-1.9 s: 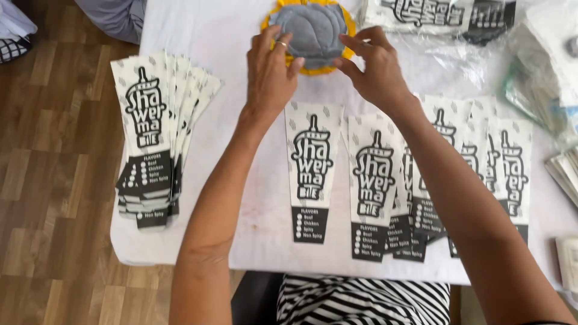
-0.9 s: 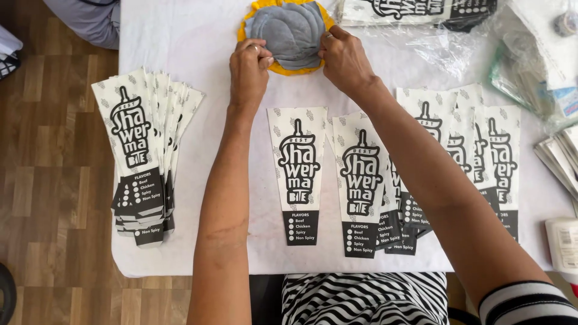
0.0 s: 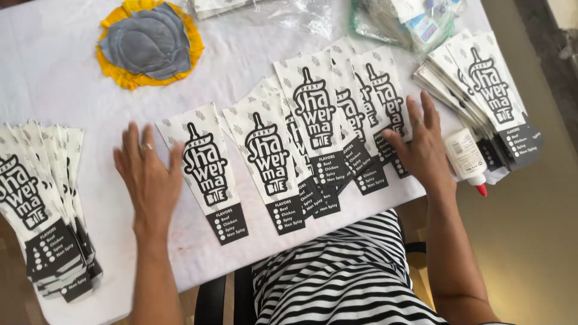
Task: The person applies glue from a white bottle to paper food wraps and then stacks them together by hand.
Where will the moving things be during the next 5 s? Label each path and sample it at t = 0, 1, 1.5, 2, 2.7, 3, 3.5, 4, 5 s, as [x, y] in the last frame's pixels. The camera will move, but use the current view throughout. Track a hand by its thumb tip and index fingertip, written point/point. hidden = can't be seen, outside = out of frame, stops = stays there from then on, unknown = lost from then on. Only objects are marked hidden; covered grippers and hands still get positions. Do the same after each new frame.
bundle of printed paper food wraps: [303, 140] [286, 158] [276, 139] [259, 150] [278, 155] [296, 150] [312, 185] [335, 177] [338, 180]
left hand: [181, 145]/[149, 127] [295, 165]/[253, 152] [292, 154]/[254, 142] [241, 152]/[249, 125] [274, 159]/[269, 122] [239, 166]/[233, 141] [269, 199]/[245, 159] [285, 192]/[263, 156] [284, 197]/[264, 160]
right hand: [382, 132]/[408, 97] [295, 171]/[312, 160] [300, 179]/[303, 127] [322, 159]/[320, 161] [328, 191]/[361, 143] [345, 170]/[358, 157] [373, 191]/[379, 180] [396, 186]/[405, 164] [435, 179]/[437, 173]

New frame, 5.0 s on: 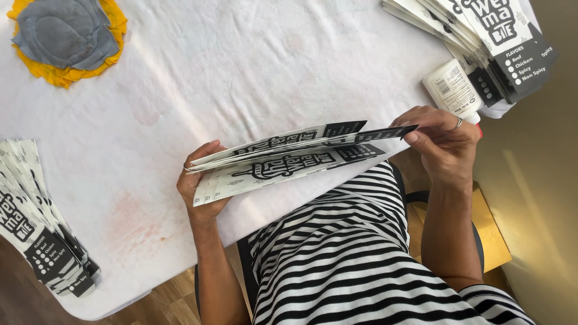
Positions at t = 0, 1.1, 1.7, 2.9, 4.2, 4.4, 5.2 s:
right hand: [407, 136]/[409, 127] [367, 141]/[371, 135] [378, 146]/[390, 137] [394, 147]/[438, 159] [367, 128]/[371, 120] [368, 131]/[371, 122] [369, 142]/[372, 136]

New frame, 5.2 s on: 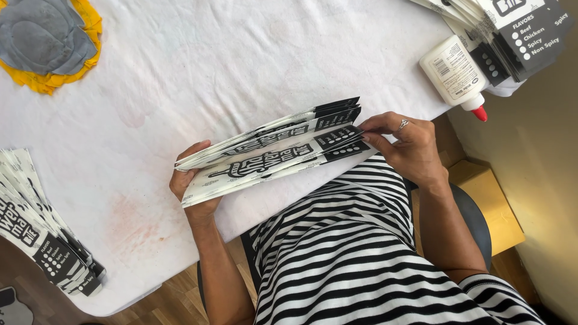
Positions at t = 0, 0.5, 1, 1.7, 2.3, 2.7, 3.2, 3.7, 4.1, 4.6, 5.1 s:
left hand: [238, 176]/[204, 144] [237, 176]/[204, 145] [240, 174]/[204, 146] [242, 174]/[208, 147] [243, 181]/[213, 154] [243, 172]/[212, 151] [238, 170]/[214, 154] stops
right hand: [361, 133]/[363, 128] [359, 122]/[361, 124] [365, 135]/[365, 135] [375, 129]/[369, 98] [359, 119]/[365, 116] [355, 124]/[360, 124] [352, 129]/[356, 129] [365, 109]/[367, 98] [360, 112]/[355, 105] [361, 107]/[354, 104] [357, 142]/[349, 118]

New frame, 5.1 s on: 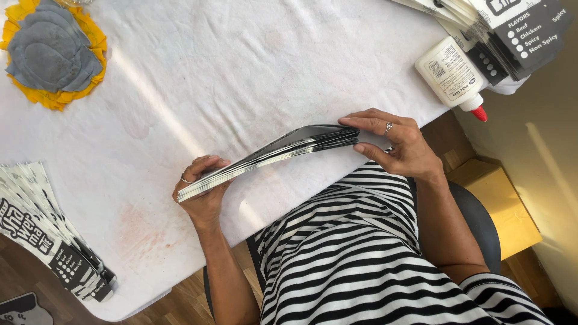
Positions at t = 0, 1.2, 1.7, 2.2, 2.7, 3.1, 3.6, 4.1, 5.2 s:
bundle of printed paper food wraps: [271, 155] [269, 158] [269, 164] [275, 162] [281, 178] [278, 196] [332, 263] [306, 221] [341, 221]
left hand: [238, 171]/[217, 161] [233, 173]/[210, 160] [235, 183]/[201, 162] [241, 177]/[215, 165] [232, 187]/[174, 149] [349, 201]/[339, 215] [361, 267]/[361, 261] [293, 205]/[296, 209] [355, 199]/[342, 192]
right hand: [352, 144]/[343, 121] [356, 146]/[345, 134] [349, 145]/[346, 136] [352, 146]/[349, 129] [358, 175]/[370, 146] [355, 210]/[367, 190] [382, 289]/[376, 270] [432, 188]/[419, 185] [423, 201]/[392, 154]

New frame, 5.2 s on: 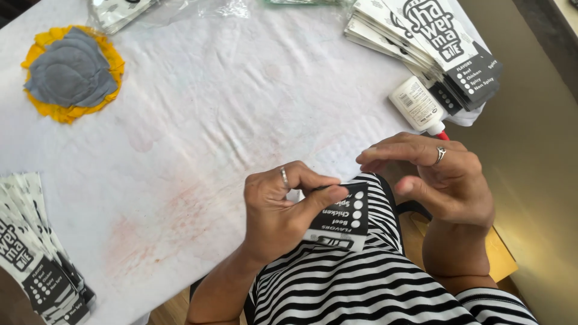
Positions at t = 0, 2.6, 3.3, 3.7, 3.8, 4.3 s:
bundle of printed paper food wraps: [332, 221] [109, 226] stops
single printed paper food wrap: hidden [110, 184] [239, 135] [243, 137] stops
left hand: [345, 189]/[335, 184] [159, 205]/[121, 200] [257, 189]/[252, 176] [276, 198]/[270, 192] [277, 197]/[274, 195] [278, 189]/[271, 193]
right hand: [399, 187]/[373, 152] [348, 124]/[348, 115] [287, 195]/[281, 182] [281, 195]/[279, 188] [281, 193]/[280, 188] [279, 188]/[283, 184]

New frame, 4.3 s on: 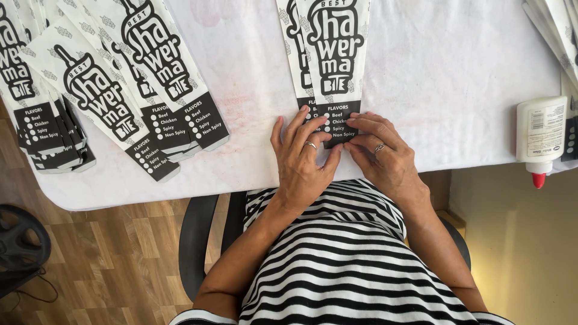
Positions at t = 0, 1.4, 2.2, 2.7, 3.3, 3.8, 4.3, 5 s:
single printed paper food wrap: [335, 61] [464, 53] stops
single printed paper food wrap: [301, 60] [380, 58] [378, 60] [379, 56] [407, 52] stops
single printed paper food wrap: [168, 65] [168, 65] [168, 65] [168, 65] [168, 65] [168, 65] [209, 56] [367, 53]
left hand: [338, 141]/[330, 142] [373, 156]/[375, 142] [379, 144]/[374, 137] [373, 142]/[388, 122] [397, 140]/[417, 118] [398, 138]/[417, 118] [236, 117]/[227, 84] [370, 125]/[366, 106]
right hand: [345, 141]/[352, 139] [391, 152]/[396, 143] [387, 143]/[394, 144] [439, 136]/[442, 125] [441, 135]/[449, 120] [437, 137]/[448, 122] [444, 137]/[458, 121] [398, 143]/[405, 127]

